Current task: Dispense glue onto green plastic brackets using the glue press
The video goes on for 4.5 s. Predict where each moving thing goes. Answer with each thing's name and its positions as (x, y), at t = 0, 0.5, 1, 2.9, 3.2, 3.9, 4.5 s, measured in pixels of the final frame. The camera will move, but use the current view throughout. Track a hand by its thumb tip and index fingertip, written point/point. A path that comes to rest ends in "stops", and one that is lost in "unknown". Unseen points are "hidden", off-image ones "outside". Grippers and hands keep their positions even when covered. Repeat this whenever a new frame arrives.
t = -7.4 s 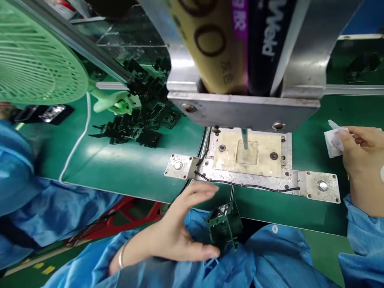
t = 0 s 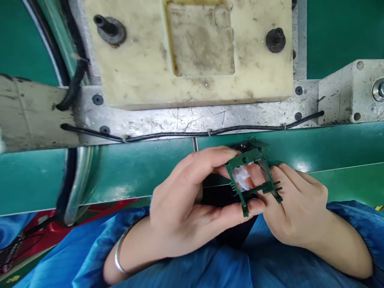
white wiping cloth: hidden (244, 180) (247, 183) (278, 277) (298, 211) (254, 177) (254, 180)
left hand: (257, 210)/(241, 154) (261, 212)/(245, 161) (257, 215)/(246, 164) (276, 262)/(291, 272) unknown

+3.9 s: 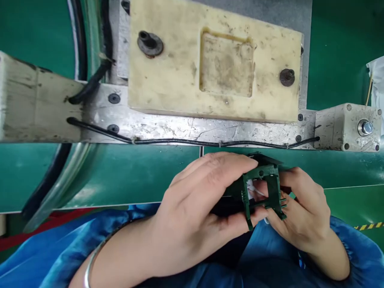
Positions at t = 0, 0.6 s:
right hand: (265, 194)/(258, 197) (266, 202)/(257, 206)

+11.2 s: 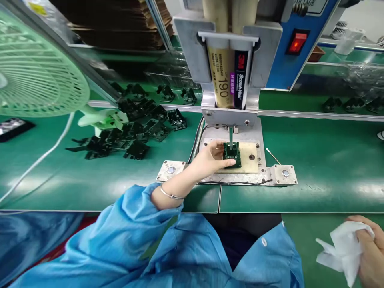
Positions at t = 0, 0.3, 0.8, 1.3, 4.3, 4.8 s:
white wiping cloth: (344, 250) (317, 222) (287, 200) (271, 220) (313, 201) (318, 191)
right hand: (357, 228)/(350, 221) (315, 205)/(311, 200) (282, 166)/(285, 164) (280, 223)/(274, 194) (307, 185)/(305, 192) (312, 182)/(310, 182)

